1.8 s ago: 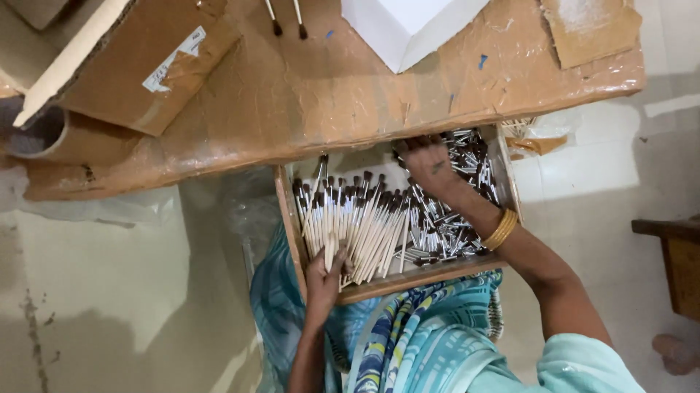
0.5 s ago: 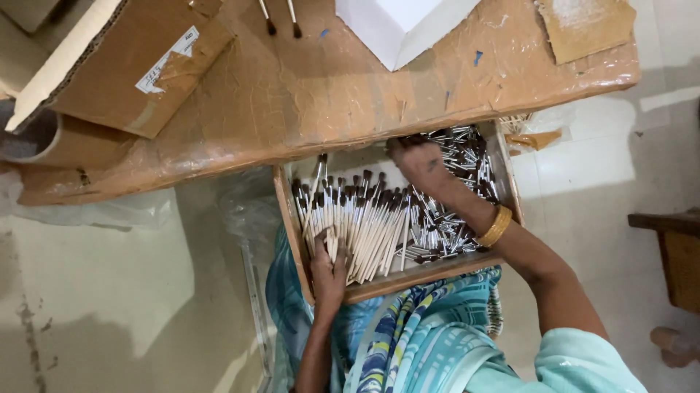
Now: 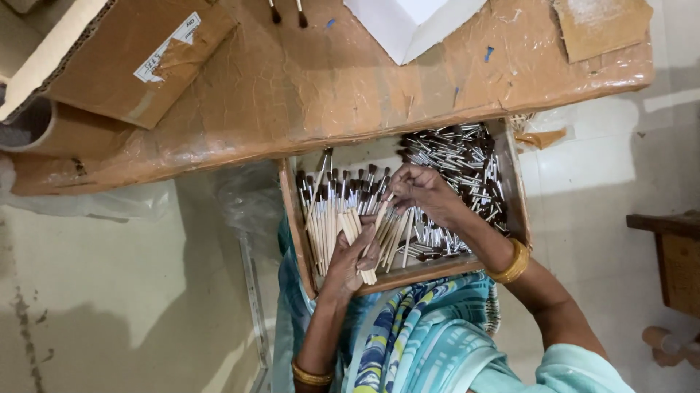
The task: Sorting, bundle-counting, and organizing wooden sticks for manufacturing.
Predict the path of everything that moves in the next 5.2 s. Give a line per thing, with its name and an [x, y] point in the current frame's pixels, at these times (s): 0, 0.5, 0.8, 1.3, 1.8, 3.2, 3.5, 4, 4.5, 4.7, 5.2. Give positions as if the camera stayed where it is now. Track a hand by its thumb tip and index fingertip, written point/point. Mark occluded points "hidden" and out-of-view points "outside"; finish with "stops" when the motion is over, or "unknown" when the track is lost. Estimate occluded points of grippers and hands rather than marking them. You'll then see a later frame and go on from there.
small bunch of wooden sticks: [353, 233] [356, 244] [335, 258] [357, 230] [363, 248] [352, 243] [343, 244] [357, 227] [362, 242] [338, 253] [357, 228]
left hand: [370, 229]/[375, 218] [357, 247]/[360, 228] [347, 258]/[343, 248] [375, 233]/[382, 224] [361, 253]/[359, 235] [358, 247]/[353, 234] [353, 253]/[356, 247] [373, 234]/[380, 225] [361, 249]/[361, 235] [349, 260]/[350, 250] [367, 238]/[374, 222]
right hand: [397, 184]/[394, 185] [399, 189]/[398, 187] [425, 157]/[419, 144] [405, 193]/[402, 193] [402, 198]/[399, 200] [405, 175]/[403, 182] [410, 155]/[408, 154] [402, 189]/[398, 193] [400, 192]/[397, 190] [419, 166]/[411, 159] [399, 188]/[395, 190]

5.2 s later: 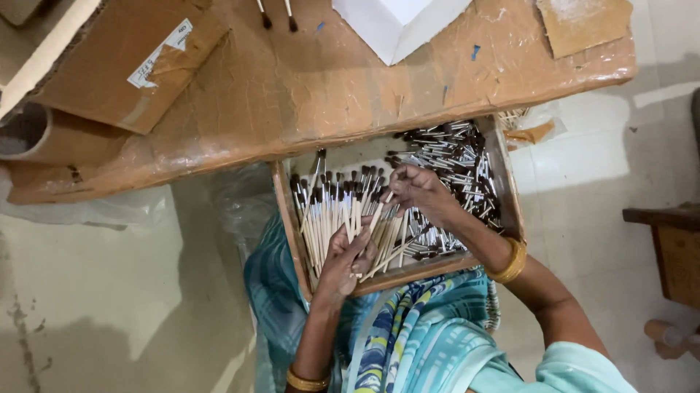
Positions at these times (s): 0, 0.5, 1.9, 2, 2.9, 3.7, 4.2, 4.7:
small bunch of wooden sticks: [353, 224] [370, 230] [360, 238] [340, 241] [363, 216] [360, 218] [368, 210] [323, 156]
left hand: [364, 234]/[370, 218] [369, 238]/[368, 227] [358, 247]/[357, 230] [349, 251]/[350, 238] [373, 226]/[381, 214] [369, 219]/[385, 210] [374, 219]/[385, 230] [323, 154]/[325, 148]
right hand: [395, 183]/[391, 185] [390, 194]/[390, 198] [391, 196]/[390, 194] [401, 179]/[402, 175] [405, 177]/[402, 179] [415, 171]/[408, 173] [411, 182]/[407, 181] [414, 179]/[410, 182]

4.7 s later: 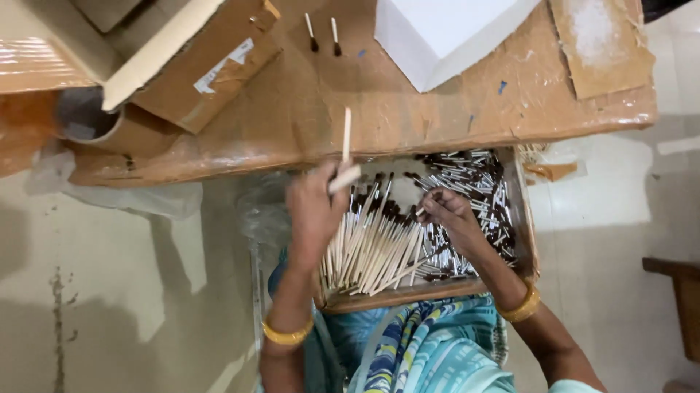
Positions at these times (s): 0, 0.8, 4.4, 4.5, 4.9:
small bunch of wooden sticks: [345, 175] [391, 177] hidden hidden hidden
large bundle of wooden sticks: hidden hidden hidden outside [595, 12]
left hand: [345, 172]/[347, 168] [383, 197]/[389, 171] [336, 199]/[316, 181] [372, 176]/[357, 152] [531, 87]/[522, 1]

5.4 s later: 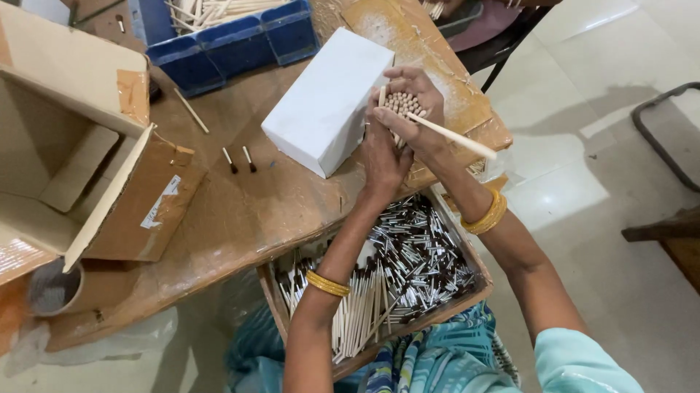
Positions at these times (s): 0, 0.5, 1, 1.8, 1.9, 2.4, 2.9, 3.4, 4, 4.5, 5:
large bundle of wooden sticks: [400, 109] [380, 121] [397, 253] [360, 309] [355, 304] [357, 293] [355, 298] [359, 298] stops
bundle of wooden sticks: hidden hidden hidden hidden hidden hidden [392, 268] [387, 281] [395, 283] [404, 280] [404, 276]
left hand: [409, 138]/[369, 94] [409, 142]/[344, 99] [422, 259]/[411, 229] [375, 315]/[374, 295] [369, 310]/[367, 293] [362, 293]/[347, 283] [372, 299]/[364, 279] [376, 298]/[368, 277] [383, 294]/[367, 274] [384, 296]/[375, 277] [384, 297]/[375, 279]
right hand: [378, 111]/[388, 76] [358, 123]/[358, 111] [371, 238]/[361, 224] [365, 242]/[352, 229] [377, 241]/[366, 234] [388, 305]/[368, 297] [378, 283]/[376, 269] [376, 282]/[374, 284] [381, 281]/[380, 283] [391, 269]/[389, 274] [390, 274]/[394, 282]

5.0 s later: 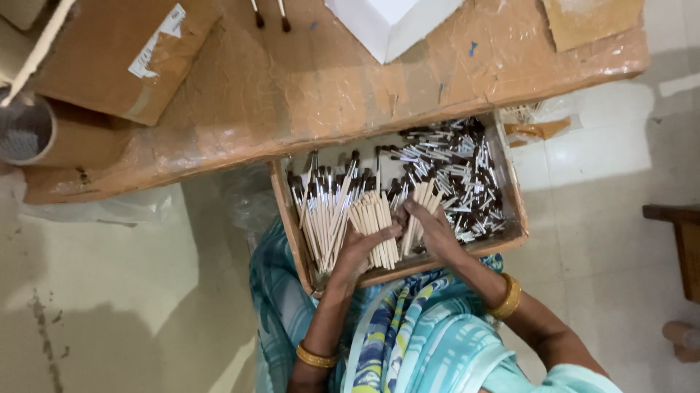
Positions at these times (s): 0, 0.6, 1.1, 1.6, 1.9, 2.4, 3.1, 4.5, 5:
bundle of wooden sticks: [421, 213] [421, 211] [416, 217] [415, 244] [416, 221] [430, 220] [416, 249] [417, 242] [421, 223]
left hand: [399, 231]/[392, 209] [393, 229]/[380, 207] [389, 238]/[381, 216] [384, 238]/[384, 225] [392, 241]/[385, 218] [385, 232]/[381, 216] [384, 232]/[382, 217] [384, 226]/[362, 221] [386, 234]/[380, 216]
right hand: [407, 206]/[407, 216] [416, 199]/[405, 203] [396, 228]/[396, 220] [406, 233]/[405, 225] [395, 227]/[396, 223] [411, 233]/[412, 226] [408, 246]/[388, 241] [405, 237]/[398, 233] [413, 232]/[411, 217]

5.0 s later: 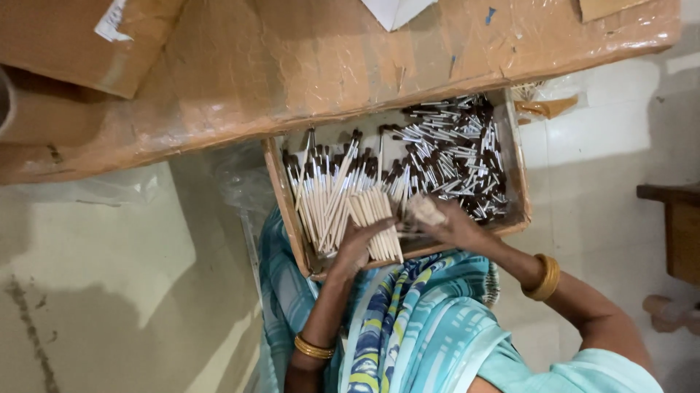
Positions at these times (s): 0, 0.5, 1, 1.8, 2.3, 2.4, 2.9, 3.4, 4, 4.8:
bundle of wooden sticks: [425, 212] [421, 218] [427, 244] [417, 205] [431, 210] [425, 203] [423, 207] [425, 246] [416, 213] [419, 245]
left hand: [390, 223]/[384, 204] [383, 218]/[359, 205] [388, 222]/[377, 208] [392, 228]/[384, 208] [395, 227]/[384, 210] [399, 228]/[389, 209] [400, 227]/[391, 209] [389, 223]/[375, 218] [394, 231]/[391, 209] [386, 232]/[386, 211]
right hand: [417, 221]/[415, 205] [420, 232]/[412, 214] [422, 252]/[412, 231] [405, 200]/[411, 175] [413, 218]/[413, 204] [408, 215]/[408, 208] [411, 211]/[409, 206] [413, 247]/[404, 235] [404, 223]/[405, 211] [404, 239]/[399, 234]

